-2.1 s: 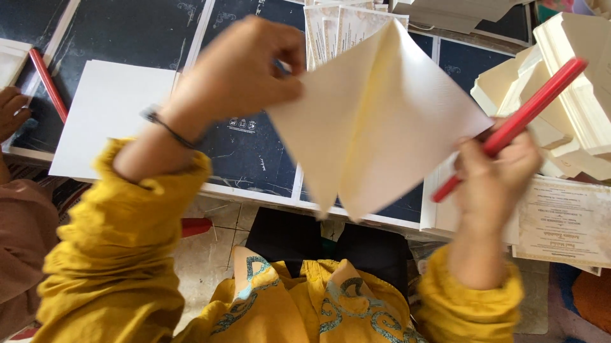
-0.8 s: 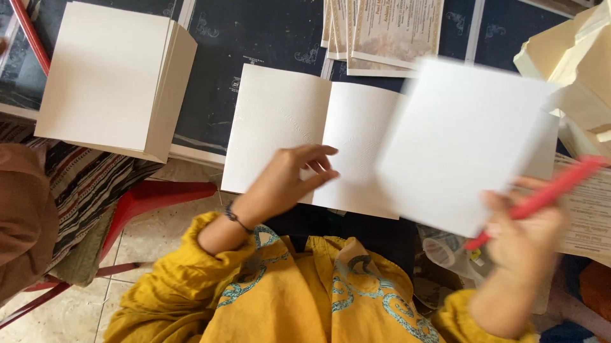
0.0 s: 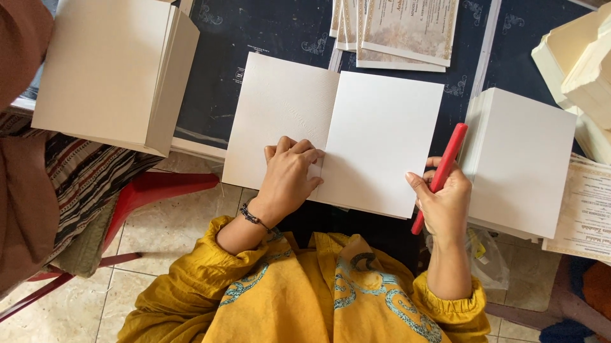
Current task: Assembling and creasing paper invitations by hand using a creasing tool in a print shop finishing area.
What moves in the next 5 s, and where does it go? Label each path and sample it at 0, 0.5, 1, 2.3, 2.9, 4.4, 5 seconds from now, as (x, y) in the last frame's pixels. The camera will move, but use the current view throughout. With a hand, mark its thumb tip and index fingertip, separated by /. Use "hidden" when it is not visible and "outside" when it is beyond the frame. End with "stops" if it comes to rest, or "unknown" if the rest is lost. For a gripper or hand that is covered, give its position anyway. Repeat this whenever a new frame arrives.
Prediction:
red creasing tool: (440, 178) (431, 164) (428, 163) (453, 139) (374, 85) (432, 176) (432, 179)
folded printed invitation: (327, 133) (326, 133) (323, 132) (364, 124) (357, 128) (370, 125) outside
left hand: (316, 183)/(320, 158) (314, 184)/(325, 147) (329, 230)/(342, 225) (368, 225)/(391, 189) (356, 225)/(385, 202) (341, 139)/(336, 125) outside
right hand: (410, 171)/(426, 162) (399, 174)/(417, 167) (399, 174)/(417, 169) (454, 146)/(459, 130) (364, 84)/(359, 58) (436, 167)/(438, 153) (440, 167)/(429, 154)

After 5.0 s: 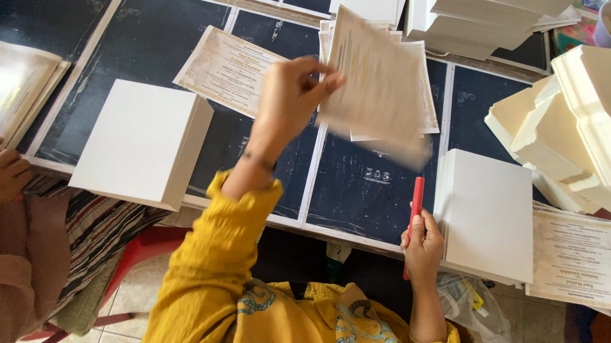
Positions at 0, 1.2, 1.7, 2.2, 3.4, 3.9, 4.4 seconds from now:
red creasing tool: (413, 227) (414, 227) (402, 217) (476, 200) (560, 233) (588, 245) (422, 227)
folded printed invitation: (374, 88) (371, 102) stops
folded printed invitation: (229, 72) (238, 71) (302, 98) (369, 169) (305, 192) stops
blank white insert card: (490, 215) (490, 215) (490, 215) (490, 215) (491, 211) (520, 210) (365, 195)
left hand: (345, 82)/(337, 75) (272, 122)/(267, 110) (310, 120)/(310, 119) (341, 134)/(347, 139) (261, 159)/(264, 149) (286, 200)/(289, 190) (308, 227)/(311, 212)
right hand: (418, 216)/(408, 205) (418, 215)/(408, 207) (386, 214)/(385, 201) (441, 198)/(466, 196) (514, 236)/(539, 241) (543, 239)/(569, 244) (392, 224)/(411, 210)

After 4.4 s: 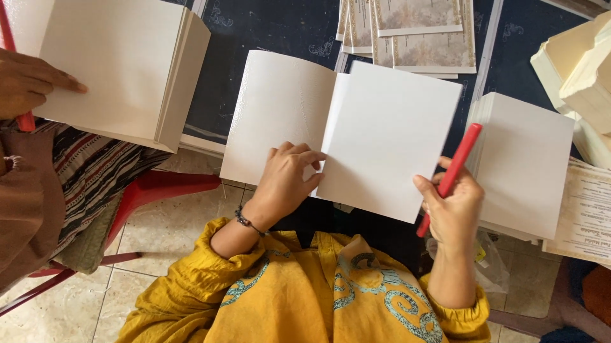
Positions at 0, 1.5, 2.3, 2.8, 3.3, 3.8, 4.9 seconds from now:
red creasing tool: (449, 179) (416, 160) (404, 144) (391, 158) (330, 175) (331, 167) (365, 186)
folded printed invitation: (320, 131) (317, 129) (312, 119) (343, 123) stops
blank white insert card: (390, 141) (368, 141) (351, 135) hidden hidden hidden hidden
left hand: (321, 176)/(324, 159) (310, 179)/(317, 159) (277, 149)/(291, 138) (351, 163)/(345, 118) (350, 224)/(361, 215) (351, 222)/(367, 206) (300, 146)/(300, 131)
right hand: (415, 175)/(438, 160) (390, 171)/(407, 168) (378, 164)/(396, 155) (361, 180)/(389, 165) (318, 174)/(302, 159) (322, 163)/(299, 145) (355, 186)/(344, 169)

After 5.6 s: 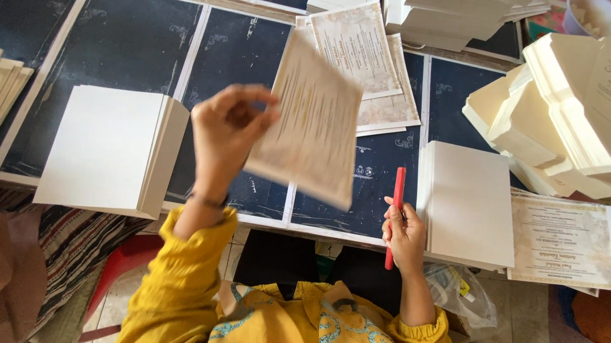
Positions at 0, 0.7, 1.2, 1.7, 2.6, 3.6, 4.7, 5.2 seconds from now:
red creasing tool: (394, 217) (397, 200) (420, 116) (395, 195) (381, 199) (363, 243) (400, 224) (541, 231)
folded printed invitation: (307, 119) (357, 69) (358, 67) (350, 76) stops
folded printed invitation: hidden hidden outside outside (265, 59) (303, 190) (305, 183) (303, 183)
left hand: (281, 117)/(272, 104) (344, 141)/(324, 88) (328, 112)/(312, 86) (170, 4)/(177, 6) (243, 96)/(248, 94) (343, 235)/(326, 233) (212, 219)/(209, 218) (217, 198)/(217, 191)
right hand: (393, 204)/(382, 203) (383, 188)/(385, 187) (404, 102)/(418, 104) (378, 203)/(384, 191) (369, 190)/(358, 182) (341, 234)/(341, 230) (389, 240)/(391, 233) (493, 229)/(534, 242)

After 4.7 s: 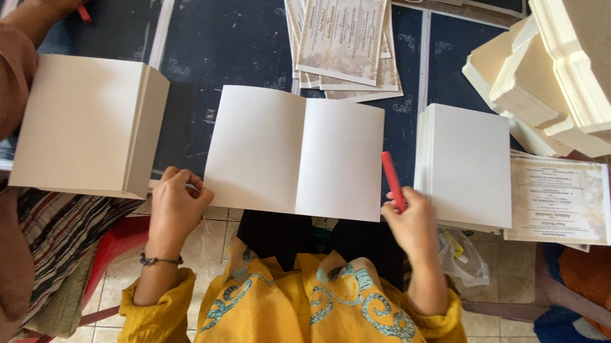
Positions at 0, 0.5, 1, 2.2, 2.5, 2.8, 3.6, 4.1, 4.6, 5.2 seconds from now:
red creasing tool: (396, 191) (534, 190) (534, 235) (390, 173) (387, 175) (384, 173) (375, 179) (415, 134) (315, 158) (355, 140)
folded printed invitation: (298, 152) (296, 152) (292, 153) (294, 150) (295, 149) (294, 150) (323, 148) (323, 153) (322, 160) (321, 160)
blank white insert card: (470, 166) (475, 167) (487, 148) (340, 156) (340, 156) (340, 157) hidden hidden hidden hidden
left hand: (203, 194)/(199, 193) (206, 172)/(205, 164) (278, 179)/(280, 169) (289, 197)/(293, 177) (289, 197)/(294, 180) (279, 241)/(291, 221) (338, 194)/(334, 163) (328, 216)/(350, 203) (334, 243)/(356, 218) (336, 249)/(356, 227)
right hand: (386, 207)/(387, 200) (487, 191)/(527, 201) (519, 197)/(538, 207) (360, 190)/(382, 180) (360, 190)/(380, 184) (361, 189)/(382, 183) (350, 199)/(373, 187) (418, 145)/(418, 126) (303, 154)/(285, 145) (348, 136)/(338, 119)

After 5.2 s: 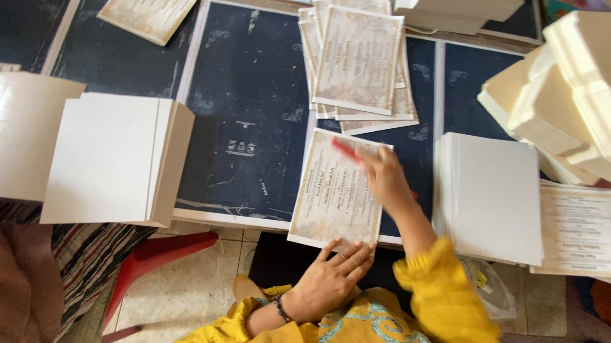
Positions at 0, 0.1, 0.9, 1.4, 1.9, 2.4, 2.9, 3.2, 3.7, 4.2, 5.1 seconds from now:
red creasing tool: (372, 169) (375, 161) (358, 235) (390, 212) (412, 218) (409, 216) (410, 215) (409, 215) (399, 214) stops
folded printed invitation: (339, 189) (338, 190) (342, 189) (341, 192) (357, 59) (358, 53) stops
left hand: (355, 279)/(375, 258) (354, 279)/(372, 259) (304, 199)/(305, 188) (321, 194)/(321, 184) (338, 90)/(330, 69) (287, 196)/(287, 191) (246, 113)/(244, 105) (280, 122)/(273, 109) (297, 170)/(290, 142) (285, 167)/(288, 142) (288, 174)/(292, 146)
right hand: (365, 164)/(355, 148) (364, 156)/(359, 136) (348, 233)/(334, 226) (387, 215)/(382, 203) (414, 203)/(396, 200) (404, 202)/(394, 198) (404, 205)/(395, 202) (402, 207)/(395, 201) (385, 207)/(383, 201) (388, 208)/(383, 202) (391, 209)/(387, 202)

